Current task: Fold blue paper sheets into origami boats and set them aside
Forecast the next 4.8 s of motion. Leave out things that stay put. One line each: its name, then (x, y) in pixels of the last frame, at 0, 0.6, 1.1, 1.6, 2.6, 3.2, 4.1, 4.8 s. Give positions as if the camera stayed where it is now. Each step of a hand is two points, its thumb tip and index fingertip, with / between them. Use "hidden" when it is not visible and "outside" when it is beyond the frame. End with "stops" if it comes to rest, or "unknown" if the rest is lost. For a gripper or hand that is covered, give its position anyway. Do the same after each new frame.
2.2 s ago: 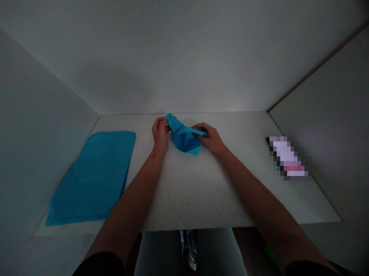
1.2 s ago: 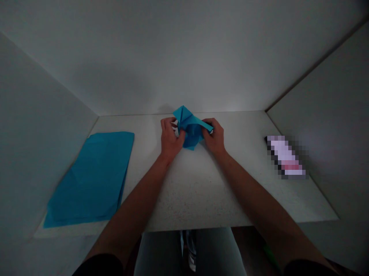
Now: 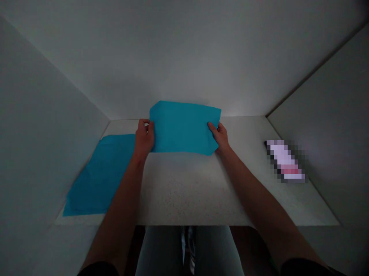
blue paper sheet: (184, 128) (115, 161) (113, 167) (113, 166) (107, 173) (156, 164) (201, 188) (205, 183)
left hand: (152, 122)/(151, 124) (91, 189)/(78, 194) (106, 188)/(91, 178) (129, 191)/(112, 175) (116, 203)/(120, 197) (188, 182)/(192, 176) (185, 230)/(188, 189) (189, 218)/(196, 213)
right hand: (208, 123)/(207, 121) (198, 130)/(201, 129) (198, 128)/(201, 129) (199, 129)/(202, 129) (197, 132)/(200, 133) (214, 144)/(211, 143) (215, 190)/(209, 174) (230, 234)/(220, 206)

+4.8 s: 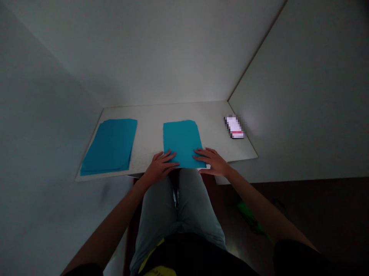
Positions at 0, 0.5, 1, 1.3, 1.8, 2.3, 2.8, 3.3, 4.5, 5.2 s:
blue paper sheet: (183, 143) (178, 137) (175, 140) (174, 139) (176, 139) (176, 140) (178, 140) (178, 146) (178, 146) (181, 149)
left hand: (173, 166)/(178, 164) (164, 138)/(160, 133) (166, 156)/(168, 154) (168, 159)/(170, 149) (163, 144)/(158, 138) (178, 146)/(172, 134) (172, 148)/(173, 140) (178, 163)/(174, 148) (176, 159)/(177, 148) (178, 167)/(180, 156)
right hand: (199, 171)/(193, 158) (192, 132)/(194, 137) (193, 155)/(188, 141) (193, 152)/(185, 150) (190, 138)/(192, 132) (181, 144)/(178, 135) (186, 159)/(186, 143) (186, 168)/(185, 154) (190, 153)/(184, 148) (189, 151)/(188, 143)

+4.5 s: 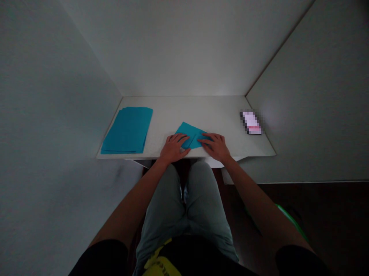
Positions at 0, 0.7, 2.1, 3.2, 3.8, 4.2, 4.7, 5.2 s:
left hand: (189, 148)/(190, 138) (190, 157)/(193, 146) (194, 145)/(193, 138) (188, 145)/(193, 143) (192, 147)/(193, 139) (193, 149)/(185, 125) (194, 149)/(186, 128) (194, 148)/(187, 128)
right hand: (203, 144)/(197, 139) (202, 142)/(201, 134) (200, 146)/(198, 139) (206, 137)/(208, 132) (206, 139)/(205, 136) (205, 141)/(205, 134) (208, 142)/(207, 137) (209, 139)/(210, 135)

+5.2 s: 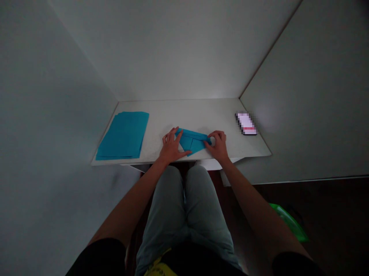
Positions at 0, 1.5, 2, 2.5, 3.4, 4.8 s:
blue paper sheet: (192, 141) (192, 142) (190, 156) (187, 124) (188, 108) (188, 115)
left hand: (191, 151)/(184, 131) (189, 146)/(191, 142) (177, 161)/(182, 156) (175, 128)/(168, 124) (176, 110)/(174, 107) (176, 119)/(177, 117)
right hand: (205, 141)/(207, 137) (199, 148)/(197, 145) (200, 161)/(196, 156) (199, 122)/(204, 120) (197, 108)/(203, 109) (199, 123)/(196, 114)

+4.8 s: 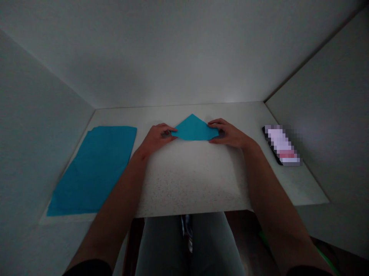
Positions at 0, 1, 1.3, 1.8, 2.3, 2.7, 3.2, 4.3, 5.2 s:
blue paper sheet: (193, 130) (190, 129) (191, 128) (191, 131) (191, 132) (193, 134) (195, 133) (202, 138) (202, 132)
left hand: (175, 136)/(177, 132) (173, 133)/(174, 128) (179, 135)/(180, 133) (180, 139)/(175, 133) (179, 139)/(177, 133) (185, 143)/(181, 130) (184, 140)/(182, 135) (184, 144)/(183, 140) (182, 137)/(182, 136)
right hand: (210, 142)/(204, 127) (209, 129)/(210, 123) (206, 130)/(207, 126) (206, 134)/(206, 127) (206, 136)/(206, 129) (204, 136)/(205, 130) (205, 137)/(205, 128) (215, 124)/(210, 117) (215, 123)/(213, 116)

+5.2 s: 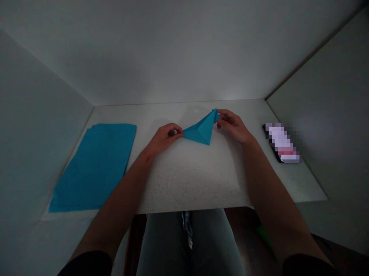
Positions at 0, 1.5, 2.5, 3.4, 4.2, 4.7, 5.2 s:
blue paper sheet: (202, 130) (199, 134) (190, 124) (191, 123) (193, 127) (197, 123) (192, 124)
left hand: (182, 135)/(182, 134) (187, 129)/(184, 118) (181, 125)/(180, 122) (184, 128)/(183, 123) (181, 125)/(182, 125) (180, 124)/(182, 122) (176, 122)/(178, 120)
right hand: (216, 121)/(213, 113) (196, 130)/(198, 113) (200, 126)/(202, 118) (201, 126)/(201, 121) (202, 127)/(204, 125) (206, 119)/(209, 123) (204, 123)/(203, 121)

